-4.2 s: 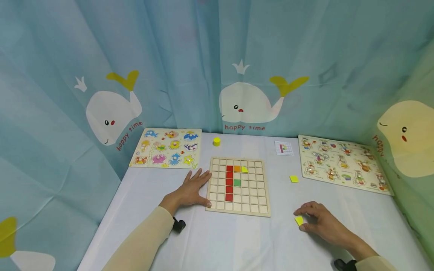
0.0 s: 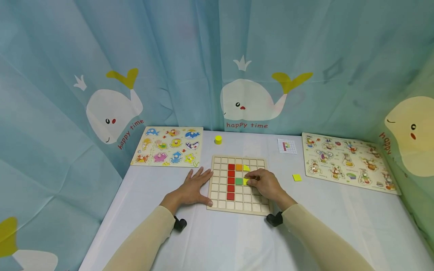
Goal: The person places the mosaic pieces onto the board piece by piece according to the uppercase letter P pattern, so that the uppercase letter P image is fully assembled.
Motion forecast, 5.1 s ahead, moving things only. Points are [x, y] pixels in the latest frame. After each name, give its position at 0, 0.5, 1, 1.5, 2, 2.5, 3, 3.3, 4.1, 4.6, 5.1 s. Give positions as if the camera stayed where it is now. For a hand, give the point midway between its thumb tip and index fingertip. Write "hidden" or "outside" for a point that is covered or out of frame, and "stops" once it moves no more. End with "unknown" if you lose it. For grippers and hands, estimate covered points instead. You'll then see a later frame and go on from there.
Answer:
yellow square mosaic piece: [296, 178] [296, 178] [296, 177] [296, 177] [294, 176] [293, 178] [291, 179] [291, 177] [285, 170] [272, 166] [260, 165]
right hand: [255, 179] [259, 175] [287, 170] [304, 172] [305, 177] [302, 179] [303, 180] [302, 179] [296, 171] [284, 166] [271, 165]

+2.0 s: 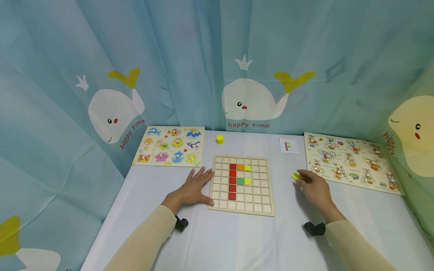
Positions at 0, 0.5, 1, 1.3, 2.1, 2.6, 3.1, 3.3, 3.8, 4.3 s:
yellow square mosaic piece: [296, 176] [295, 178] [293, 179] [293, 177] [287, 170] [274, 166] [261, 165] [256, 168] [249, 173] [248, 174]
right hand: [307, 177] [304, 179] [305, 181] [304, 179] [298, 171] [285, 166] [272, 165] [267, 167] [259, 173] [259, 174]

